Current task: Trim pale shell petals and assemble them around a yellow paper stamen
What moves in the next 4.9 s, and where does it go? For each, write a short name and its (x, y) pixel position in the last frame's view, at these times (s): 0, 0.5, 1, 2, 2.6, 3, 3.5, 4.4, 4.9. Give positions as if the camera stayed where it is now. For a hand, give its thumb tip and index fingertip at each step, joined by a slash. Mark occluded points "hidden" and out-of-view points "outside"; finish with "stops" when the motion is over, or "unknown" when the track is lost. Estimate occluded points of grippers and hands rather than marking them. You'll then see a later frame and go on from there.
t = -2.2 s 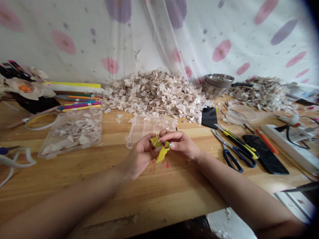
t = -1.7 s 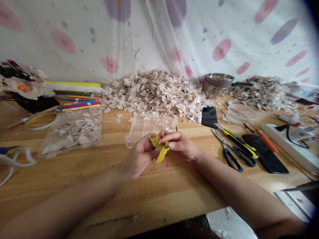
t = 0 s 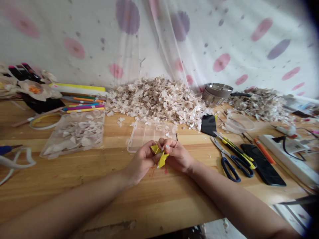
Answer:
yellow paper stamen strip: (160, 155) (158, 157) (158, 157) (157, 150) (159, 156) (158, 155) (158, 149) (156, 152) (155, 154)
left hand: (165, 155)/(161, 151) (162, 154)/(158, 151) (160, 154)/(155, 149) (158, 149)/(153, 143) (162, 157)/(160, 146) (162, 154)/(157, 146) (157, 150)/(155, 143) (157, 149)/(155, 138) (159, 151)/(158, 141)
right hand: (166, 149)/(167, 151) (165, 147)/(159, 150) (160, 149)/(161, 153) (168, 142)/(168, 146) (167, 157)/(162, 151) (163, 148)/(159, 151) (162, 139)/(160, 144) (167, 152)/(160, 147) (165, 154)/(158, 152)

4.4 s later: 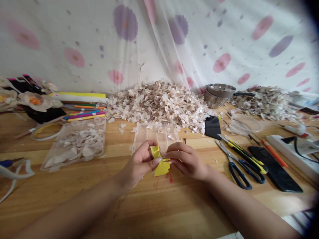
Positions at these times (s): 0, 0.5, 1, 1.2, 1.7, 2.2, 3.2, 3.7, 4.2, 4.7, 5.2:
left hand: (162, 159)/(158, 147) (163, 161)/(162, 149) (164, 163)/(163, 151) (164, 162)/(162, 150) (165, 163)/(164, 151) (163, 157)/(160, 146) (154, 158)/(160, 152) (159, 160)/(161, 149) stops
right hand: (172, 161)/(164, 157) (170, 163)/(162, 162) (170, 165)/(163, 165) (167, 170)/(162, 164) (166, 170)/(163, 166) (165, 156)/(169, 163) (171, 143)/(175, 153) (163, 163)/(162, 161) (162, 163)/(163, 163) (162, 162)/(162, 164) (163, 158)/(169, 166)

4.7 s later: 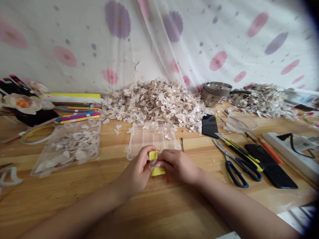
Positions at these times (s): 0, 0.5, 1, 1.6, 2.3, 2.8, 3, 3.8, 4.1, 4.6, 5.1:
left hand: (155, 160)/(157, 150) (156, 162)/(157, 151) (155, 159)/(156, 148) (155, 160)/(156, 149) (154, 158)/(154, 147) (160, 165)/(160, 150) (160, 167)/(161, 152) (159, 166)/(158, 152) (162, 167)/(159, 154) (157, 167)/(159, 154) (161, 158)/(161, 153)
right hand: (157, 163)/(158, 165) (158, 160)/(164, 167) (159, 159)/(160, 164) (161, 159)/(162, 164) (164, 159)/(158, 157) (161, 169)/(155, 165) (163, 174)/(158, 170) (158, 158)/(153, 164) (158, 158)/(157, 166) (159, 162)/(158, 162) (160, 150)/(158, 151)

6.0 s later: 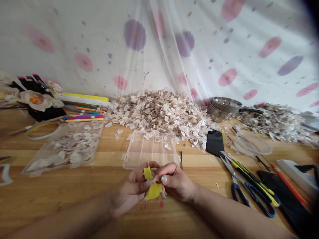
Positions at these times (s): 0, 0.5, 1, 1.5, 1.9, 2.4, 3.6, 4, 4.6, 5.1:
yellow paper stamen strip: (152, 185) (151, 180) (151, 177) (150, 177) (150, 177) (150, 179) (150, 179) (149, 179) (151, 182) (151, 182)
left hand: (153, 184)/(157, 166) (153, 177)/(153, 161) (151, 173)/(150, 160) (150, 173)/(150, 160) (150, 171)/(150, 159) (150, 174)/(150, 161) (151, 174)/(150, 161) (151, 173)/(151, 161) (153, 179)/(154, 166) (153, 177)/(153, 165)
right hand: (162, 179)/(153, 181) (157, 178)/(157, 174) (156, 171)/(155, 170) (154, 176)/(155, 168) (155, 172)/(154, 167) (153, 174)/(155, 175) (155, 171)/(157, 176) (154, 172)/(155, 177) (154, 175)/(158, 185) (154, 171)/(157, 183)

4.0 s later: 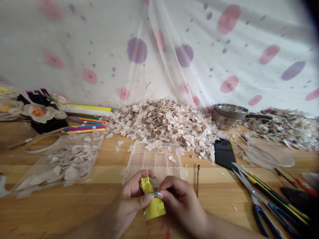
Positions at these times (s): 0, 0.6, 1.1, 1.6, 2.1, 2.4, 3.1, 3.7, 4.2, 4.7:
left hand: (154, 194)/(154, 177) (156, 201)/(157, 183) (156, 198)/(156, 183) (156, 197)/(157, 181) (156, 198)/(157, 181) (156, 197)/(157, 180) (158, 201)/(158, 181) (157, 198)/(156, 179) (157, 197)/(157, 180) (158, 198)/(158, 181)
right hand: (157, 192)/(159, 197) (158, 195)/(163, 208) (158, 190)/(162, 205) (157, 190)/(164, 206) (157, 193)/(163, 208) (158, 198)/(163, 212) (158, 191)/(165, 209) (159, 191)/(164, 204) (157, 192)/(161, 209) (156, 191)/(160, 212)

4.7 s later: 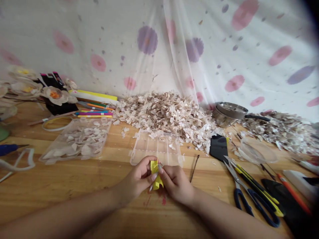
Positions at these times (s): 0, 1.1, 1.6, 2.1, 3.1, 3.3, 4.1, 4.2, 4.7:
yellow paper stamen strip: (156, 176) (157, 178) (160, 172) (153, 163) (154, 165) (155, 165) (156, 166) stops
left hand: (160, 173)/(159, 162) (160, 173)/(159, 162) (160, 174)/(158, 157) (156, 166)/(153, 154) (155, 168)/(155, 155) (156, 168)/(155, 155) (156, 169)/(157, 156) (156, 169)/(157, 157) (158, 171)/(158, 158)
right hand: (158, 169)/(159, 185) (157, 168)/(163, 178) (161, 164)/(163, 172) (158, 167)/(159, 167) (159, 169)/(157, 170) (160, 169)/(158, 170) (162, 167)/(162, 171) (162, 167)/(162, 172) (163, 164)/(164, 173)

